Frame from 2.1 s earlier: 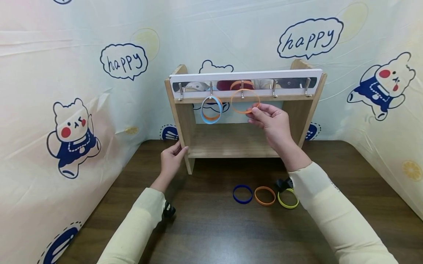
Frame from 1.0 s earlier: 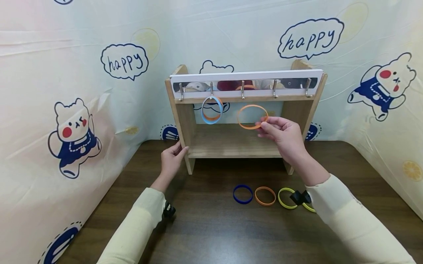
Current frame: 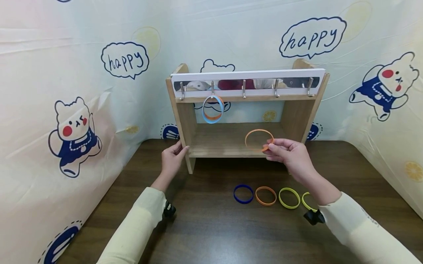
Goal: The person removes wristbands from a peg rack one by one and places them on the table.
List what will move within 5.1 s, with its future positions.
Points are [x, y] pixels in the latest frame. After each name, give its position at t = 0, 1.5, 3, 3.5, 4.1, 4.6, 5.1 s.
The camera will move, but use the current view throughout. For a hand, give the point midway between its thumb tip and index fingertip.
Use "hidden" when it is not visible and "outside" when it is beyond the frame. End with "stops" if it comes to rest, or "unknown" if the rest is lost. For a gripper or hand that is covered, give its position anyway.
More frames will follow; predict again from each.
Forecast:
orange wristband: [259, 141] [256, 189] [257, 212] [256, 214] [256, 213] [256, 214] hidden
right hand: [261, 145] [259, 190] [260, 214] stops

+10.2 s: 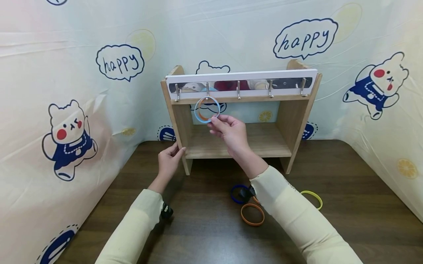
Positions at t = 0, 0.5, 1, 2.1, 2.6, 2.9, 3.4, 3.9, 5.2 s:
light blue wristband: [207, 110] [207, 107] [208, 114] [227, 142] [239, 154] [246, 160] [253, 174] [259, 183] [274, 205]
right hand: [206, 117] [207, 114] [209, 120] [229, 145] [242, 156] [249, 163] [256, 176] [261, 184] [277, 206]

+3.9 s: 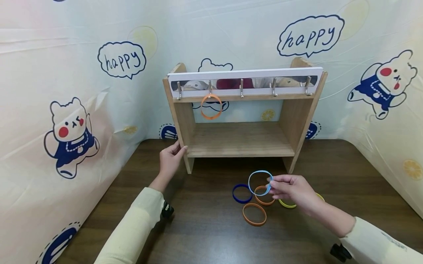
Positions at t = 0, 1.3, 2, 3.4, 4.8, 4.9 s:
light blue wristband: [261, 183] [276, 205] [280, 215] [279, 217] stops
right hand: [263, 184] [279, 206] [284, 215] [282, 217] [282, 212] [282, 211]

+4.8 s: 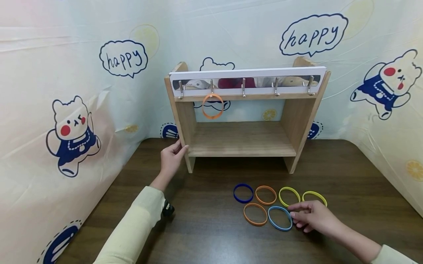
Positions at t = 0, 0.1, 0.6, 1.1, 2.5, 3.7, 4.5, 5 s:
right hand: [284, 212] [284, 211] [280, 192] [267, 170] [222, 119] [212, 111] [213, 110] [213, 107]

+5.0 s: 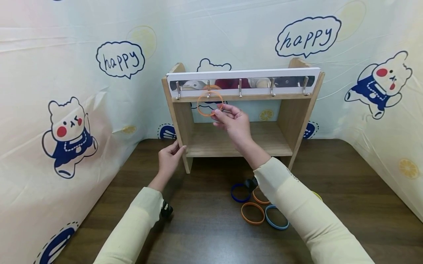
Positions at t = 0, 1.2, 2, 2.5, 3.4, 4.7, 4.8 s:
orange wristband: [210, 103] [222, 109] [238, 125] [247, 137] [272, 155] [290, 180] [292, 182]
right hand: [210, 108] [223, 112] [239, 127] [249, 138] [273, 156] [292, 180] [294, 181]

